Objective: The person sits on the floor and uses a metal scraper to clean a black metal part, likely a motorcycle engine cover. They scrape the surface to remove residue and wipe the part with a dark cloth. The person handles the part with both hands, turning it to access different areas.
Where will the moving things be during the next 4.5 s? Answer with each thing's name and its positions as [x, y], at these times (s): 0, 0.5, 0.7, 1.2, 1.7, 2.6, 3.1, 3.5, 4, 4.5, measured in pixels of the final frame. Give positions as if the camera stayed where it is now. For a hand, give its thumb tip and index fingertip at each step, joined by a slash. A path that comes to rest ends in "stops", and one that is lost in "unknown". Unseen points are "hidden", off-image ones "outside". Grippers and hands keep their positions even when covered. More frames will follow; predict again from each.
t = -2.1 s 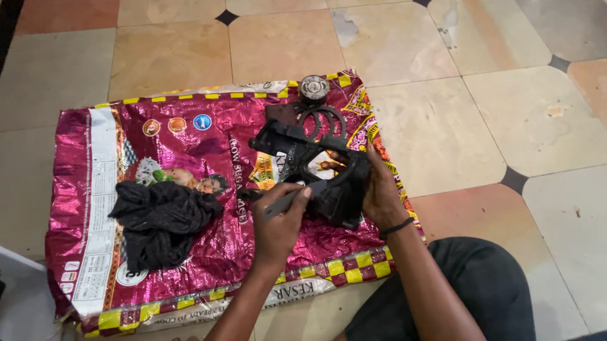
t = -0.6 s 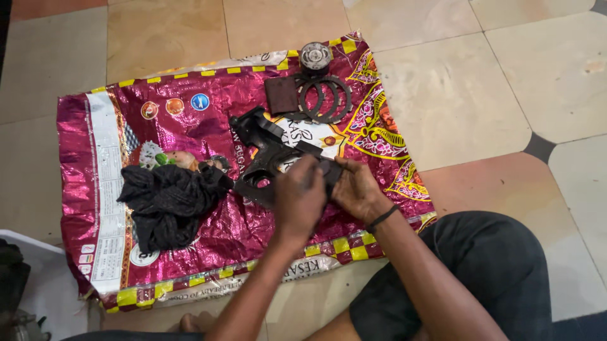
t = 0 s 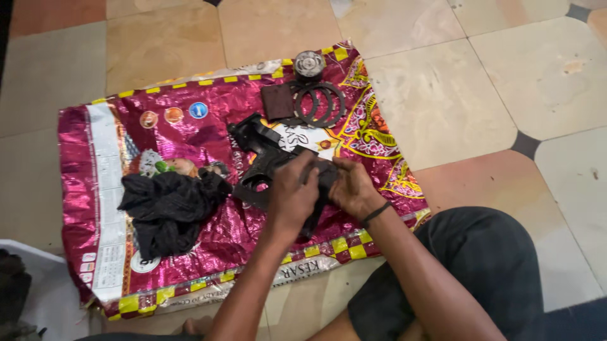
flat metal scraper: [307, 172] [306, 176] [324, 186] hidden hidden [308, 185] [322, 204] [327, 205] [325, 192] [331, 203]
left hand: [315, 167]/[315, 159] [315, 167]/[315, 161] [324, 172]/[325, 163] [316, 174]/[317, 168] [319, 172]/[320, 162] [327, 179]/[326, 173] [318, 202]/[329, 188] [322, 196]/[332, 181] [328, 186]/[332, 168] [321, 198]/[335, 175]
right hand: [335, 158]/[320, 160] [334, 159]/[316, 162] [335, 153]/[325, 157] [334, 154]/[318, 157] [331, 155]/[317, 157] [335, 149]/[313, 159] [333, 147]/[307, 155] [332, 152]/[309, 161] [331, 150]/[315, 160] [335, 152]/[313, 167]

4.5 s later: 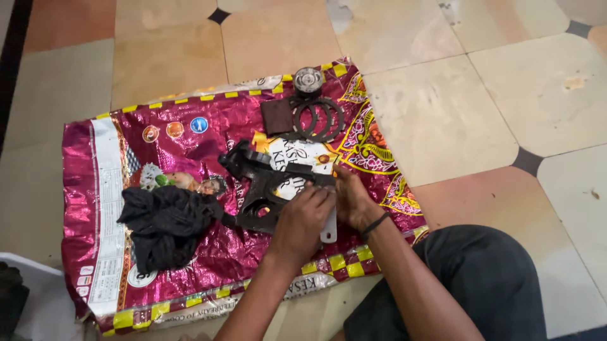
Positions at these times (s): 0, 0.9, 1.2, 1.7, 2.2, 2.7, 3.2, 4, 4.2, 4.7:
black engine cover: [277, 188] [277, 194] [274, 198] [290, 205] [288, 213] [288, 219] [290, 218] stops
flat metal scraper: [329, 221] [334, 219] [315, 203] [278, 176] [288, 176] [283, 180] [280, 182] [276, 180] [280, 180] [277, 175]
left hand: [319, 215]/[333, 193] [322, 220]/[334, 188] [319, 191]/[321, 177] [291, 172]/[296, 169] [298, 173]/[302, 172] [300, 177]/[300, 175] [295, 179]/[298, 176] [292, 178]/[291, 175] [295, 179]/[296, 178] [284, 172]/[286, 170]
right hand: [334, 168]/[312, 182] [343, 163]/[313, 183] [340, 161]/[306, 179] [342, 154]/[306, 181] [337, 156]/[304, 181] [328, 161]/[303, 182] [337, 158]/[304, 184] [332, 159]/[306, 182] [331, 158]/[305, 183] [339, 154]/[306, 175]

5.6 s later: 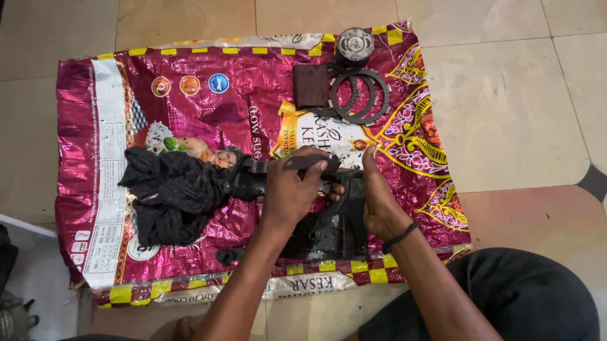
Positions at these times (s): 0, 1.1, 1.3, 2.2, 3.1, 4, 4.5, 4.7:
black engine cover: [311, 210] [315, 155] [310, 146] [300, 145] [322, 157] [317, 152] stops
flat metal scraper: [308, 164] [330, 193] [325, 185] [288, 174] [232, 190] [233, 224] [244, 213] [252, 215]
left hand: [323, 162]/[325, 156] [348, 172]/[349, 163] [340, 168]/[341, 160] [307, 159]/[304, 147] [258, 188]/[251, 177] [249, 217]/[247, 212] [260, 205]/[258, 202] [262, 209]/[260, 204]
right hand: [371, 145]/[335, 169] [410, 137]/[360, 143] [402, 138]/[357, 140] [353, 168]/[335, 142] [323, 193]/[311, 182] [312, 192]/[305, 177] [309, 187]/[306, 176] [306, 187]/[306, 176]

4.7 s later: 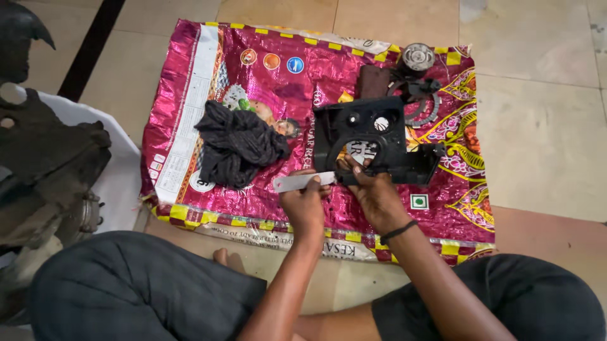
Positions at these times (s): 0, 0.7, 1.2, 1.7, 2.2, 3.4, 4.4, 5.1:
flat metal scraper: [303, 181] [311, 185] [316, 181] [325, 184] [318, 178] [289, 170] [323, 148] [324, 148]
left hand: [314, 177]/[312, 173] [317, 178]/[317, 172] [322, 176]/[325, 167] [324, 183]/[329, 170] [320, 177]/[325, 165] [305, 167]/[306, 161] [334, 150]/[342, 143] [333, 150]/[340, 141]
right hand: [356, 168]/[356, 159] [355, 168]/[354, 157] [356, 167]/[358, 158] [350, 166]/[343, 157] [350, 165]/[350, 155] [351, 167]/[353, 159] [353, 168]/[358, 160] [353, 168]/[360, 161]

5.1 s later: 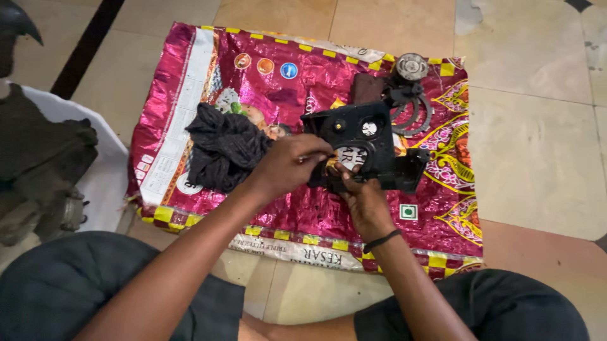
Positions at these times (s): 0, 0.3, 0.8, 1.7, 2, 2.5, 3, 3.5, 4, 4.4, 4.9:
flat metal scraper: [313, 156] [308, 156] [307, 157] [308, 140] [321, 152] [317, 156] [318, 152] [319, 158] [320, 157] [319, 165] [320, 170]
left hand: [322, 158]/[329, 150] [318, 157]/[322, 148] [316, 160]/[320, 151] [322, 154]/[319, 151] [329, 153]/[332, 144] [324, 159]/[329, 151] [327, 154]/[335, 146] [326, 159]/[335, 152] [327, 158]/[334, 153] [321, 166]/[335, 157] [325, 170]/[330, 162]

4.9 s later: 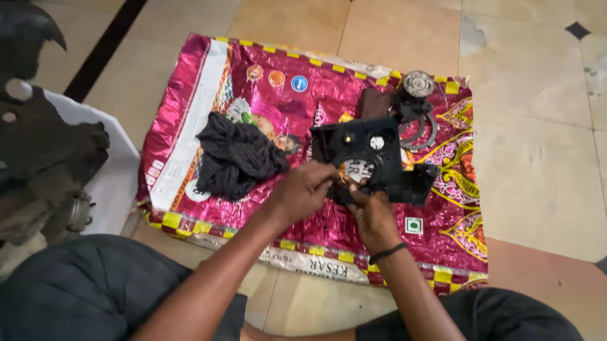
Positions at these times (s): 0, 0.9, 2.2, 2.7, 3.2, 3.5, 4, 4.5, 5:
black engine cover: [369, 159] [375, 156] [377, 158] [377, 156] [377, 159] [375, 158] [374, 158] [376, 163] [374, 180]
flat metal scraper: [323, 183] [295, 132] [320, 134] [316, 159] [309, 153] [308, 147] [308, 145] [308, 146] [308, 160]
left hand: [328, 182]/[333, 175] [306, 133]/[307, 128] [332, 144]/[331, 140] [327, 154]/[328, 149] [326, 156]/[326, 152] [329, 154]/[328, 151] [326, 153]/[326, 151] [324, 159]/[323, 156] [319, 176]/[320, 171]
right hand: [349, 187]/[351, 176] [362, 184]/[366, 178] [364, 186]/[367, 179] [365, 185]/[367, 177] [368, 188]/[366, 179] [366, 187]/[370, 180] [365, 189]/[366, 181] [366, 191]/[358, 182] [366, 208]/[358, 200]

